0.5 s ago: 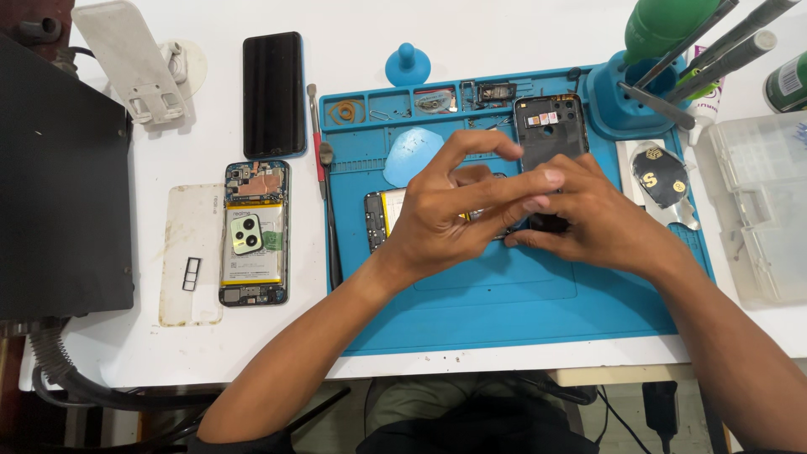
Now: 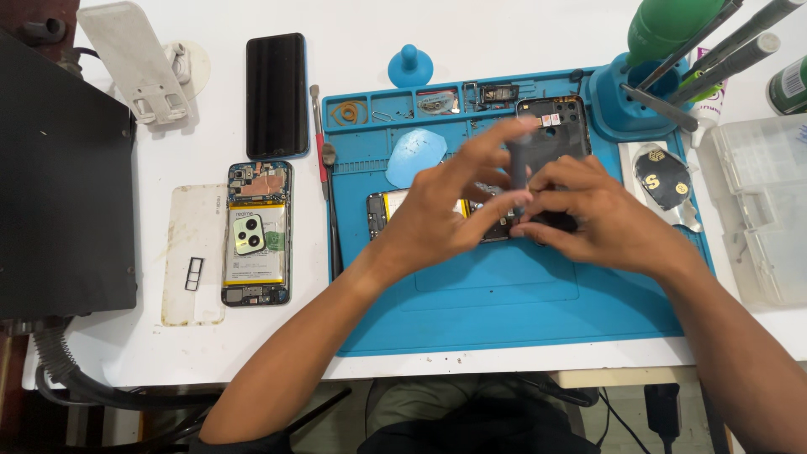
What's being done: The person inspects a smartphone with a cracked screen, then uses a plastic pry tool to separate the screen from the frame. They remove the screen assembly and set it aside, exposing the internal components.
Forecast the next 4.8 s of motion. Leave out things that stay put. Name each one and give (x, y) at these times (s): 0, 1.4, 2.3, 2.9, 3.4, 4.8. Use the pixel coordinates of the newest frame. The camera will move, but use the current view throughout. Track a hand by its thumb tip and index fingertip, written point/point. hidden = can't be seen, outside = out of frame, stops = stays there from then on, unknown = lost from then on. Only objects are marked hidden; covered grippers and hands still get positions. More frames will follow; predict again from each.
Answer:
blue-grey precision screwdriver: (521, 177) (424, 155) (416, 162) (418, 161) (413, 159) (427, 160)
black plastic motherboard cover: (499, 217) (499, 217) (495, 203) (497, 202) (536, 186) (563, 123)
left hand: (527, 207)/(521, 126) (451, 164)/(433, 146) (438, 160)/(420, 152) (439, 158)/(420, 149) (431, 157)/(414, 141) (445, 163)/(433, 137)
right hand: (527, 240)/(521, 218) (498, 253)/(493, 164) (478, 249)/(485, 168) (479, 244)/(482, 166) (505, 236)/(503, 154) (549, 201)/(544, 188)

